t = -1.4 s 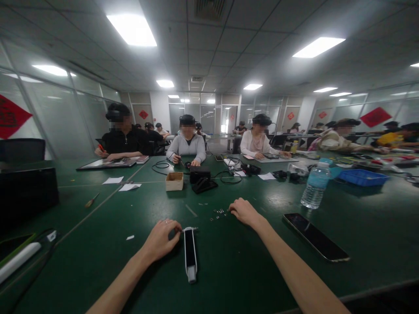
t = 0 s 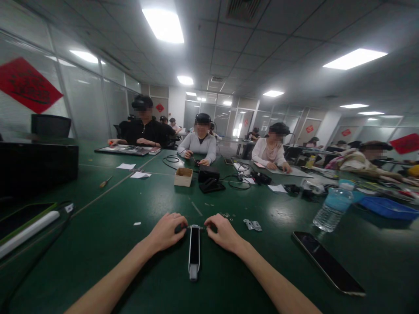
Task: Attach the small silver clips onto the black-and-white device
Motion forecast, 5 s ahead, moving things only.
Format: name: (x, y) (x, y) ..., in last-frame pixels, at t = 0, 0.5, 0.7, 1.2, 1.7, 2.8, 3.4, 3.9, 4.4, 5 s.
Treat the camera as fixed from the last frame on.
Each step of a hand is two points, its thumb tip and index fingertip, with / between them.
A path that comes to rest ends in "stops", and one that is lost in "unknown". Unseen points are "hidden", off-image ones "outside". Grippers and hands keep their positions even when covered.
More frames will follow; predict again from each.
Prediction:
small silver clip: hidden hidden hidden hidden hidden hidden hidden hidden (232, 220) (198, 227)
right hand: (209, 229)/(205, 227) (207, 231)/(202, 229) (205, 231)/(202, 228) (205, 229)/(202, 227) (204, 230)/(202, 228) (205, 233)/(204, 225) (237, 215)/(234, 215) (235, 214)/(235, 217) (234, 218)/(237, 220) (201, 228)/(198, 229)

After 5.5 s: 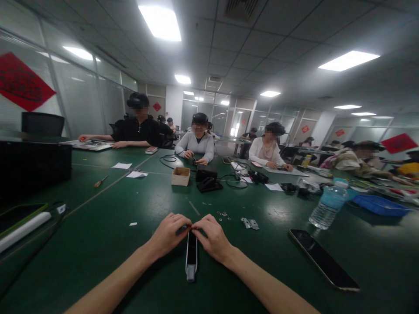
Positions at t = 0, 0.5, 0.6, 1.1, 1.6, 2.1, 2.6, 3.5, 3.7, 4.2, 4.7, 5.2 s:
left hand: (188, 228)/(191, 228) (190, 230)/(192, 229) (190, 230)/(192, 229) (187, 228)/(191, 226) (181, 222)/(184, 220) (180, 228)/(183, 228) (182, 229)/(185, 229) (186, 230)/(188, 228) stops
right hand: (193, 231)/(190, 230) (194, 230)/(191, 228) (194, 229)/(190, 229) (193, 232)/(188, 229) (204, 222)/(199, 220) (206, 227)/(204, 228) (204, 230)/(202, 230) (203, 231)/(201, 231) (203, 230)/(201, 230) (203, 230)/(201, 231) (203, 231)/(201, 231) (220, 216)/(219, 217)

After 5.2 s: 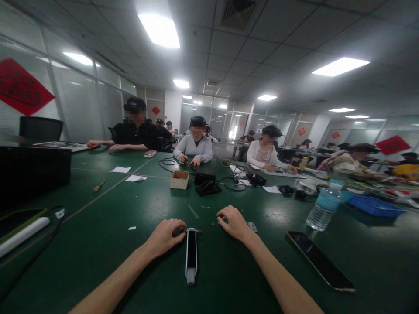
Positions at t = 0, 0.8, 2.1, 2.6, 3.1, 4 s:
right hand: (219, 218)/(217, 219) (230, 224)/(230, 226) (228, 224)/(231, 231) (230, 227)/(228, 221) (228, 227)/(226, 222) (204, 226)/(202, 228)

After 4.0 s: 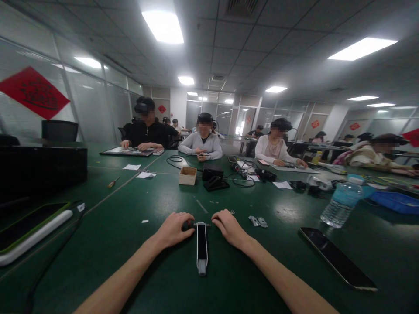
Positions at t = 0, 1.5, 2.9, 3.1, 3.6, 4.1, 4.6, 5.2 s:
left hand: (193, 229)/(195, 224) (194, 220)/(198, 218) (200, 230)/(202, 231) (200, 229)/(203, 230) (199, 231)/(202, 232) (197, 229)/(199, 230) (191, 220)/(192, 222) (190, 222)/(190, 223)
right hand: (213, 220)/(211, 222) (206, 224)/(201, 221) (203, 230)/(204, 235) (203, 230)/(204, 236) (203, 229)/(205, 235) (201, 231)/(208, 232) (207, 223)/(213, 225) (213, 227)/(210, 226)

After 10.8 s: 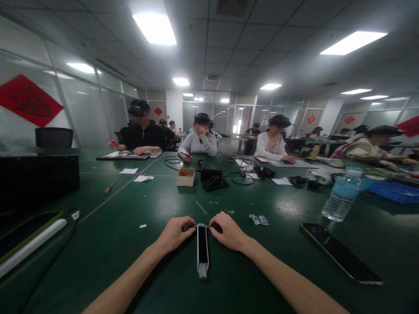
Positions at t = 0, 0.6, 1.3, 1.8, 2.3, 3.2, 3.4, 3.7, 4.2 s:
right hand: (211, 229)/(210, 229) (237, 206)/(234, 207) (235, 210)/(232, 211) (235, 208)/(235, 210) (215, 219)/(214, 220) (217, 223)/(218, 228) (216, 222)/(217, 227) (215, 221)/(212, 223) (214, 221)/(209, 221)

